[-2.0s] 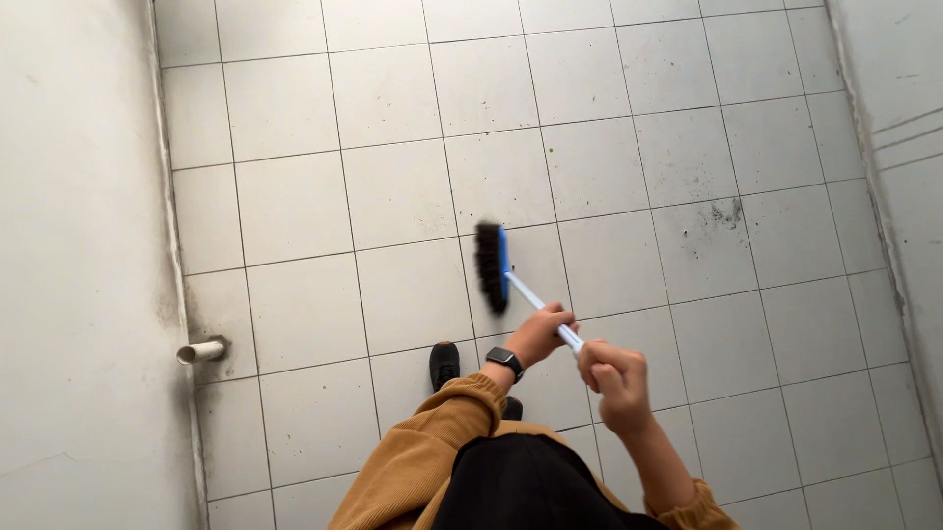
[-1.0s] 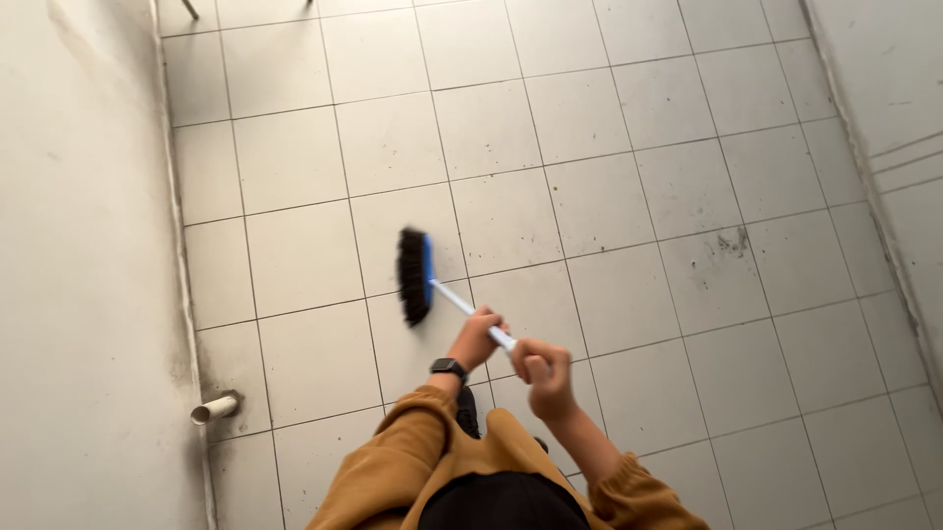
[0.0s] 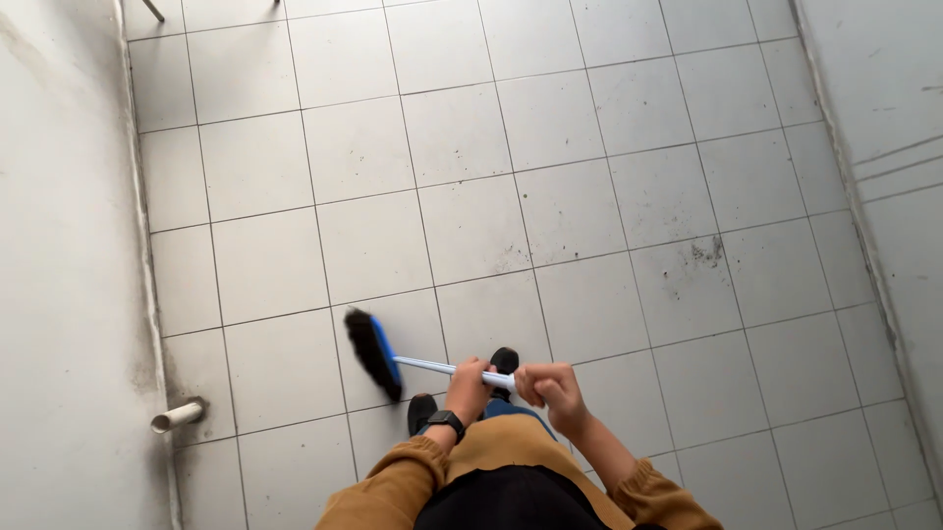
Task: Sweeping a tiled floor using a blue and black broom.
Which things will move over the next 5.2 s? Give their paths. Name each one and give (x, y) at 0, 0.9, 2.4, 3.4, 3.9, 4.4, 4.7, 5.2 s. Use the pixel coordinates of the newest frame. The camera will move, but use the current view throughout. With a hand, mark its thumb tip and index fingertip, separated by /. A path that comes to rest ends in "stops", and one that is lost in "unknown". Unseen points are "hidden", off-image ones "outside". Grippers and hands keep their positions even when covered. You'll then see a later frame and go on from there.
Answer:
blue and black broom: (398, 359) (353, 278) (89, 315) (6, 240) (28, 216) (114, 71) (38, 18) (9, 119)
left hand: (494, 367)/(489, 374) (488, 293)/(485, 297) (243, 296)/(241, 294) (200, 199)/(180, 202) (169, 211)/(166, 209) (225, 114)/(219, 114) (191, 54)/(186, 66) (152, 159)/(149, 159)
right hand: (538, 385)/(544, 400) (566, 305)/(574, 320) (212, 265)/(224, 276) (131, 112)/(152, 138) (113, 158)/(118, 173) (140, 80)/(151, 95) outside (36, 79)/(48, 95)

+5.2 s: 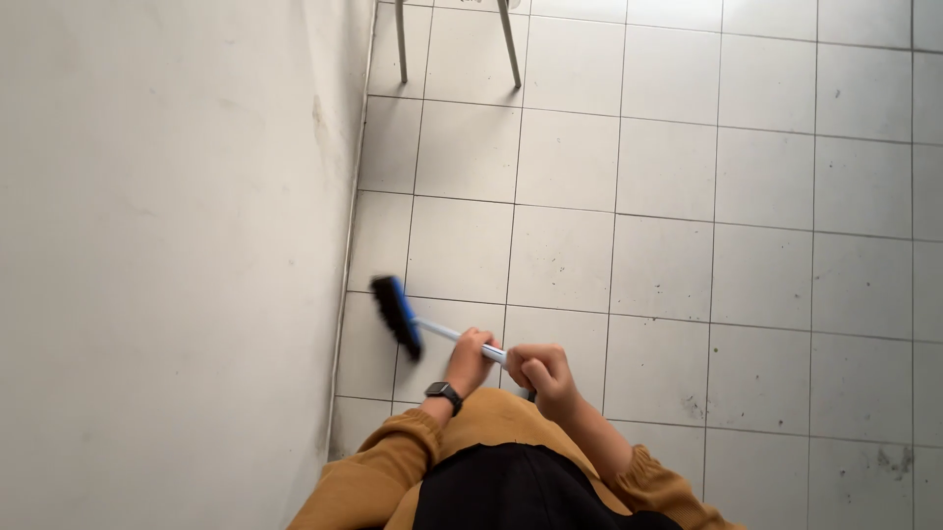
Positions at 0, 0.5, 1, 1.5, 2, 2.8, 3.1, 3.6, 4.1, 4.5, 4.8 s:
blue and black broom: (418, 322) (522, 252) (352, 218) (484, 203) (469, 176) (521, 176) (630, 228) (503, 249) (625, 312) (805, 314) (836, 319)
left hand: (493, 348)/(492, 350) (583, 329)/(571, 332) (446, 276)/(444, 275) (511, 272)/(509, 275) (530, 244)/(516, 252) (549, 256)/(552, 258) (633, 314)/(625, 313) (568, 325)/(556, 329) (663, 381)/(657, 381) (772, 396)/(763, 394) (856, 429)/(837, 428)
right hand: (525, 363)/(530, 380) (587, 397)/(592, 405) (478, 290)/(476, 306) (483, 296)/(485, 306) (515, 279)/(517, 294) (549, 270)/(539, 281) (620, 335)/(615, 350) (654, 369)/(640, 389) (742, 425)/(742, 443) (825, 468)/(836, 482) outside

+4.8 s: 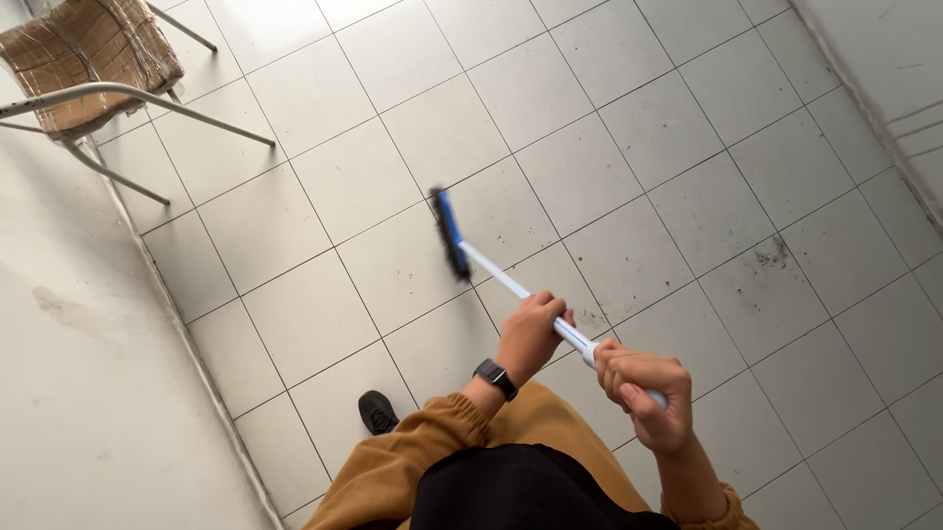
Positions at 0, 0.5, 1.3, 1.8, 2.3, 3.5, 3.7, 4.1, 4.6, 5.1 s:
blue and black broom: (464, 246) (445, 324) (563, 228) (625, 413) (603, 292) (768, 388) (831, 363) outside (850, 409) (910, 252)
left hand: (570, 313)/(560, 320) (518, 345)/(516, 351) (648, 317)/(634, 319) (614, 482)/(627, 480) (568, 365)/(562, 361) (688, 421)/(685, 418) (751, 437)/(743, 432) outside (760, 438)/(761, 437) (847, 361)/(848, 359)
right hand: (623, 390)/(632, 402) (545, 363)/(555, 377) (710, 392)/(695, 411) (642, 506)/(629, 518) (572, 413)/(568, 419) (763, 490)/(753, 498) outside outside (842, 479)/(831, 486) outside

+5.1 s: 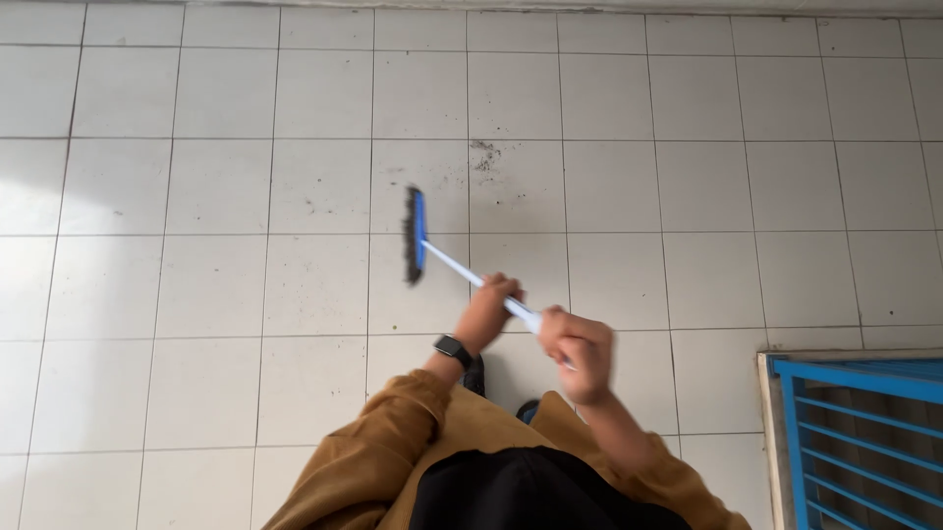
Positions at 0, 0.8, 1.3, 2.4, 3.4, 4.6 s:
blue and black broom: (426, 244) (557, 205) (515, 127) (447, 65) (422, 20) (361, 83)
left hand: (519, 301)/(519, 298) (562, 266)/(567, 263) (582, 188)/(573, 193) (508, 143)/(500, 147) (460, 100)/(455, 98) (423, 153)/(421, 156)
right hand: (567, 338)/(571, 355) (571, 261)/(576, 274) (639, 185)/(645, 199) (531, 131)/(538, 136) (453, 70)/(459, 80) (427, 121)/(434, 131)

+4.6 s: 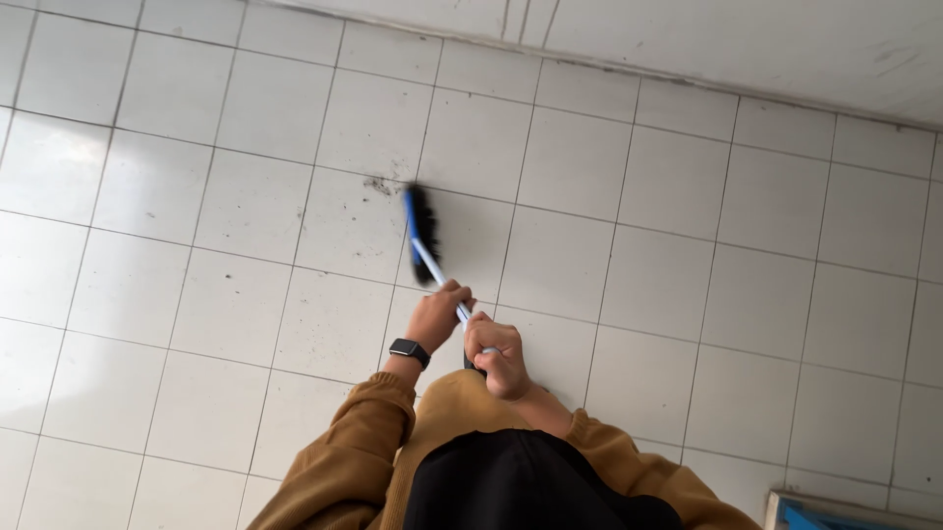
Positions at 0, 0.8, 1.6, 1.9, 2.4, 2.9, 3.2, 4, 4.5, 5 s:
blue and black broom: (417, 244) (691, 192) (656, 74) (709, 4) (690, 30) outside outside outside outside (598, 133)
left hand: (469, 303)/(467, 304) (679, 262)/(669, 259) (659, 135)/(664, 127) (775, 102)/(770, 94) (666, 120)/(673, 115) (556, 33)/(554, 31) (632, 5)/outside outside (658, 6)/outside (606, 115)/(594, 116)
right hand: (483, 357)/(489, 360) (665, 257)/(669, 269) (743, 108)/(732, 125) outside (704, 57)/(701, 70) outside outside outside outside (612, 52)/(623, 56)

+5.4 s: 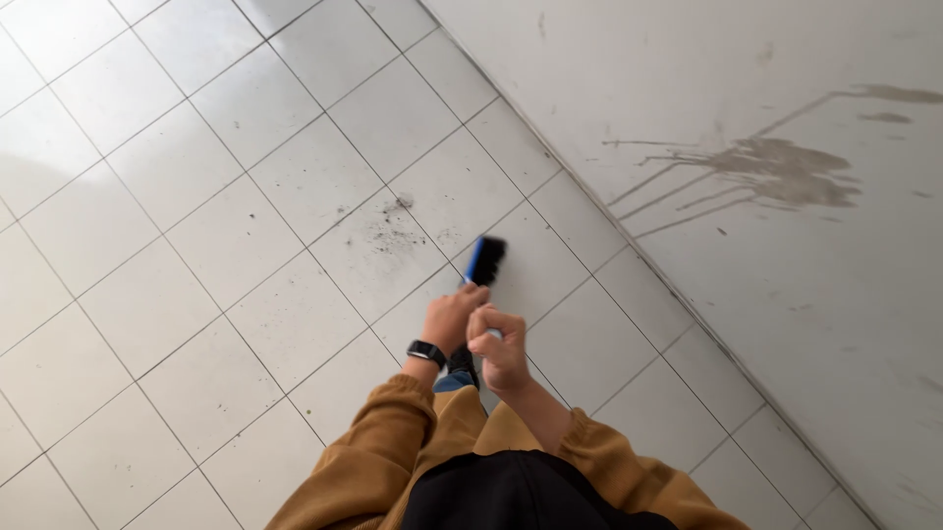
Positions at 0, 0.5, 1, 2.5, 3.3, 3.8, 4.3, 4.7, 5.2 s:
blue and black broom: (476, 269) (435, 179) (519, 226) (534, 87) (391, 63) (449, 372) (475, 412) (375, 209) (314, 185)
left hand: (483, 308)/(482, 303) (529, 259)/(518, 244) (498, 271)/(506, 259) (517, 131)/(515, 129) (509, 69)/(493, 73) (529, 242)/(516, 243) (489, 307)/(491, 319) (436, 164)/(438, 173) (406, 72)/(408, 82)
right hand: (475, 341)/(486, 347) (559, 285)/(560, 301) (458, 254)/(462, 261) (490, 101)/(494, 107) (592, 26)/(588, 33) (599, 113)/(599, 132) (474, 284)/(502, 280) (458, 147)/(474, 135) outside

